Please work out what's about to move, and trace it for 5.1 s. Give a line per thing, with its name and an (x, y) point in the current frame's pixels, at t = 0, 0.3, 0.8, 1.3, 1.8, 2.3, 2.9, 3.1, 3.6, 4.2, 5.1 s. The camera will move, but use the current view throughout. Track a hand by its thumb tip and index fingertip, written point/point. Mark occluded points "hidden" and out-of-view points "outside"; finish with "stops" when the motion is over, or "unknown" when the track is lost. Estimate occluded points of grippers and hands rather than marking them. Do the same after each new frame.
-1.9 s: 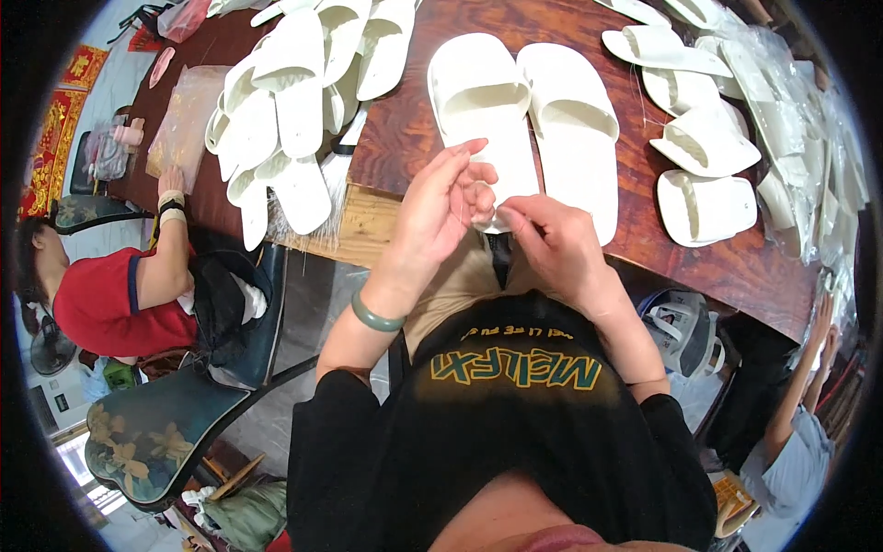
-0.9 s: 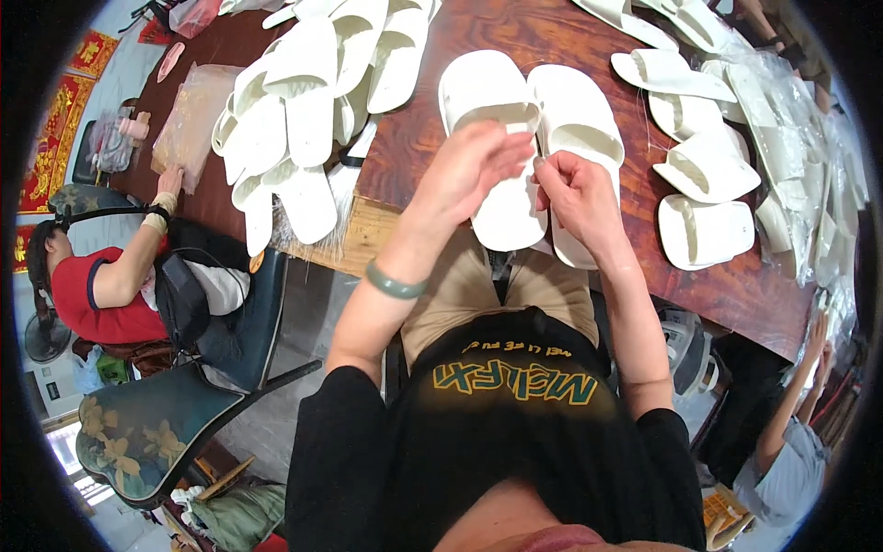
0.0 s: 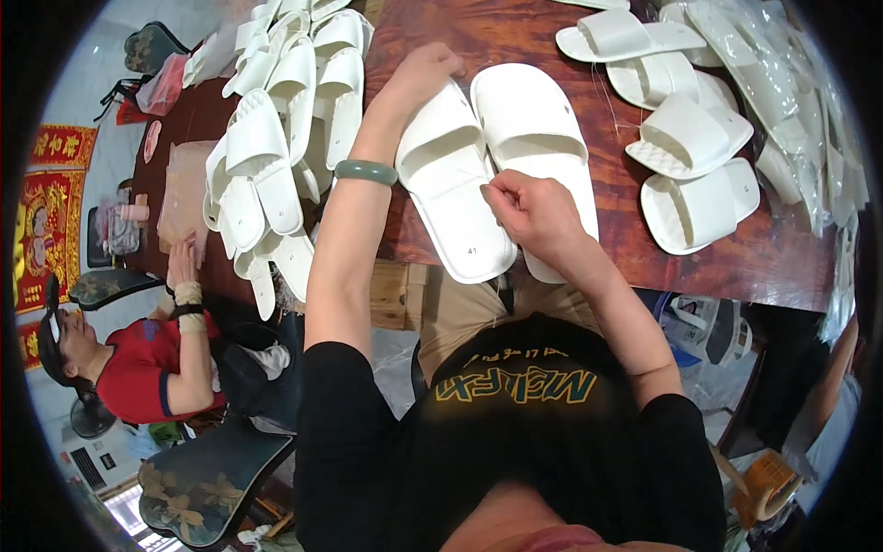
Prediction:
white slipper, size 41: (453, 179) (452, 184) (453, 202) stops
white slipper, size 40: (538, 155) (538, 155) (538, 155) (538, 155) (538, 155) (544, 178) (512, 173) stops
thin clear plastic loop fastener: (483, 182) (484, 180) (485, 181) (553, 234) (557, 173) (539, 135) (482, 59) (457, 55) (445, 60) (458, 44) (464, 49)
left hand: (461, 62)/(458, 67) (469, 68)/(458, 69) (463, 75)/(458, 82) (469, 44)/(478, 54) (503, 69)/(511, 83) (528, 79)/(530, 90) (473, 42)/(486, 51) (451, 41)/(469, 46) (419, 38)/(439, 36) (429, 55)/(455, 52) (447, 45)/(460, 44)
right hand: (491, 191)/(499, 196) (493, 188)/(497, 199) (491, 189)/(495, 191) (569, 234)/(559, 224) (582, 218)/(565, 191) (553, 153)/(543, 141) (548, 129)/(536, 114) (488, 73)/(482, 57) (466, 62)/(461, 66) (480, 37)/(469, 44) (472, 44)/(468, 49)

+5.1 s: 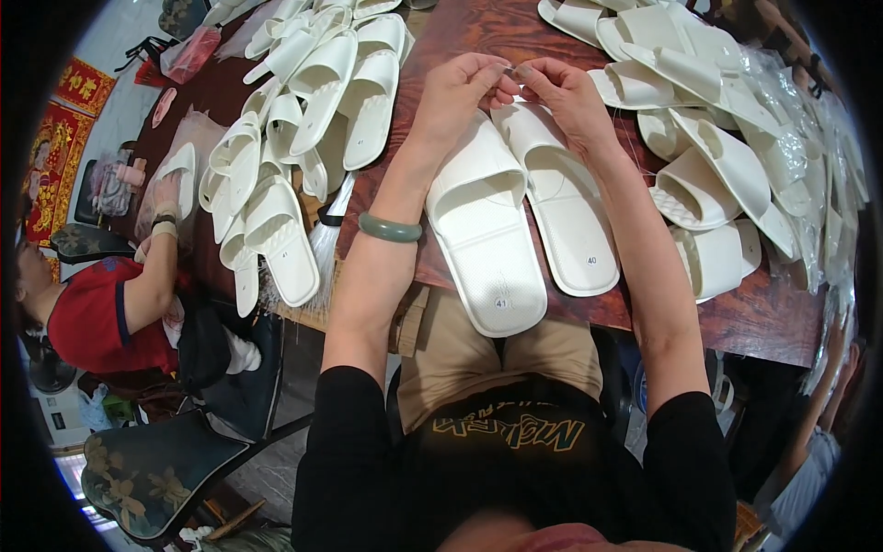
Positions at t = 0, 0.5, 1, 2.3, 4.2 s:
thin clear plastic loop fastener: (509, 72) (505, 66) (506, 68) (513, 74) (542, 73)
left hand: (494, 64)/(505, 67) (488, 64)/(499, 64) (492, 63)/(503, 65) (501, 72)/(509, 75) (456, 324)/(466, 275)
right hand: (519, 68)/(512, 74) (522, 66)/(517, 74) (521, 68)/(516, 76) (521, 71)/(518, 79) (544, 61)/(534, 63)

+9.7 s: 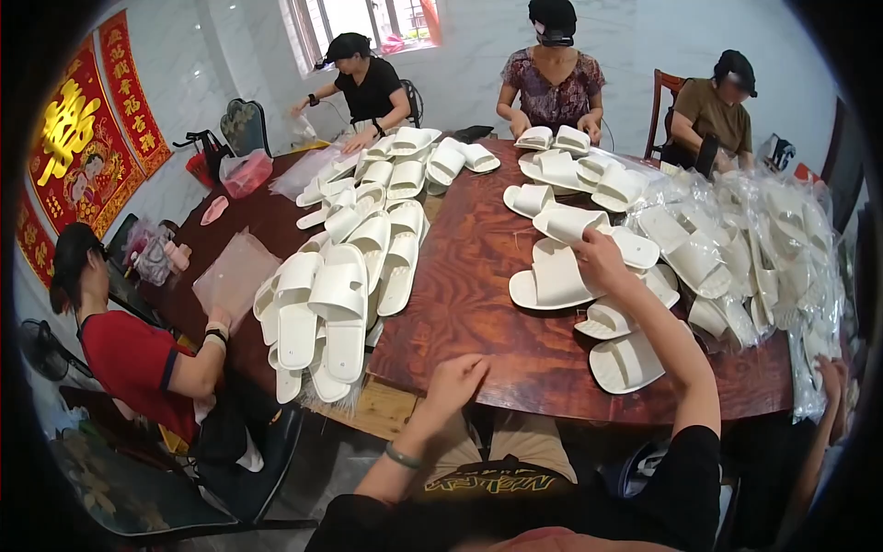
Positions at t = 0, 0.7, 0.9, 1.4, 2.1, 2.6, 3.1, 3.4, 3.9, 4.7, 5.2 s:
white slipper, size 41: (561, 280) (491, 304) (493, 308) (485, 335) (452, 341) (452, 341) (452, 341) (452, 341) (452, 341) (456, 348) (458, 350)
white slipper: (593, 233) (518, 290) (528, 294) (549, 313) (517, 323) stops
thin clear plastic loop fastener: hidden hidden hidden hidden (467, 341) (479, 346) (470, 342) (476, 352) (465, 358) (463, 337) (484, 355)
left hand: (486, 362)/(486, 359) (503, 325)/(473, 309) (522, 316)/(462, 299) (472, 327)/(462, 306) (447, 321)/(454, 300) (463, 377)/(469, 368) (453, 341)/(468, 347) (462, 319)/(476, 320) (465, 318)/(479, 319) (451, 270)/(440, 273) (470, 265)/(470, 268)
right hand: (576, 256)/(578, 249) (537, 259)/(541, 245) (528, 282)/(528, 247) (574, 279)/(560, 265) (477, 348)/(478, 336) (476, 337)/(483, 338) (474, 340)/(482, 333) (483, 353)/(482, 346) (486, 377)/(465, 361) (476, 354)/(471, 342) (491, 362)/(486, 354)

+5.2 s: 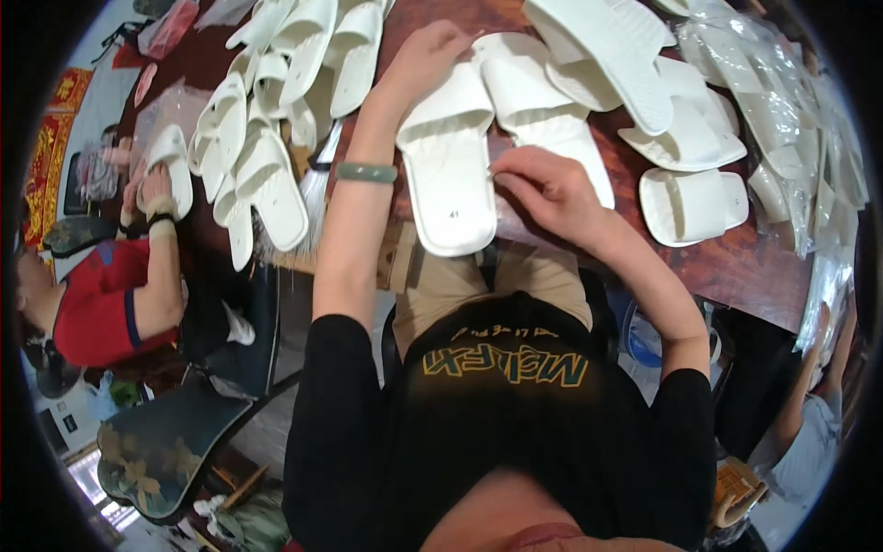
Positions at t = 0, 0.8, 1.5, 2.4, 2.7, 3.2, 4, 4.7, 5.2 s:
white slipper: (545, 124) (545, 124) (545, 124) (539, 122) (539, 123) (539, 122) (529, 116) stops
thin clear plastic loop fastener: (491, 170) (488, 170) (576, 190) (537, 107) (537, 109) (534, 107) (512, 63) (464, 39) (472, 32)
left hand: (460, 39)/(461, 43) (465, 44)/(458, 46) (497, 48)/(487, 48) (514, 56)/(514, 61) (513, 59)/(513, 63) (513, 57)/(513, 61) (491, 43)/(492, 44) (451, 19)/(457, 18) (452, 11)/(462, 12)
right hand: (502, 181)/(494, 169) (504, 197)/(489, 177) (591, 184)/(586, 192) (538, 108)/(550, 122) (539, 110)/(548, 125) unknown

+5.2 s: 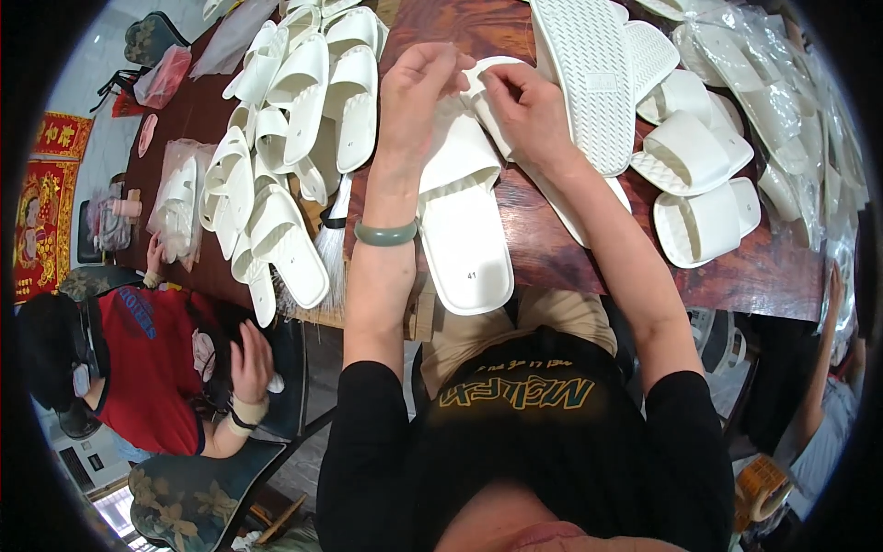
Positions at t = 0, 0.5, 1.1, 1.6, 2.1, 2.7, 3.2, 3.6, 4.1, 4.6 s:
thin clear plastic loop fastener: (472, 72) (477, 67) (476, 70) (472, 71) (471, 73) (476, 76) (479, 75) (479, 74) (496, 60) hidden
left hand: (448, 52)/(458, 51) (469, 60)/(474, 58) (468, 71)/(474, 72) (464, 72)/(471, 71) (464, 73)/(471, 74) (473, 77)/(477, 79) (471, 78)/(475, 81) (471, 79)/(476, 84) (409, 53)/(410, 48) (485, 209)/(450, 196)
right hand: (485, 79)/(483, 75) (491, 78)/(485, 71) (487, 80)/(484, 74) (487, 82)/(483, 75) (486, 84)/(483, 77) (492, 82)/(490, 79) (489, 81)/(487, 78) (487, 83)/(485, 81) (500, 62)/(496, 56) (524, 55)/(504, 51)

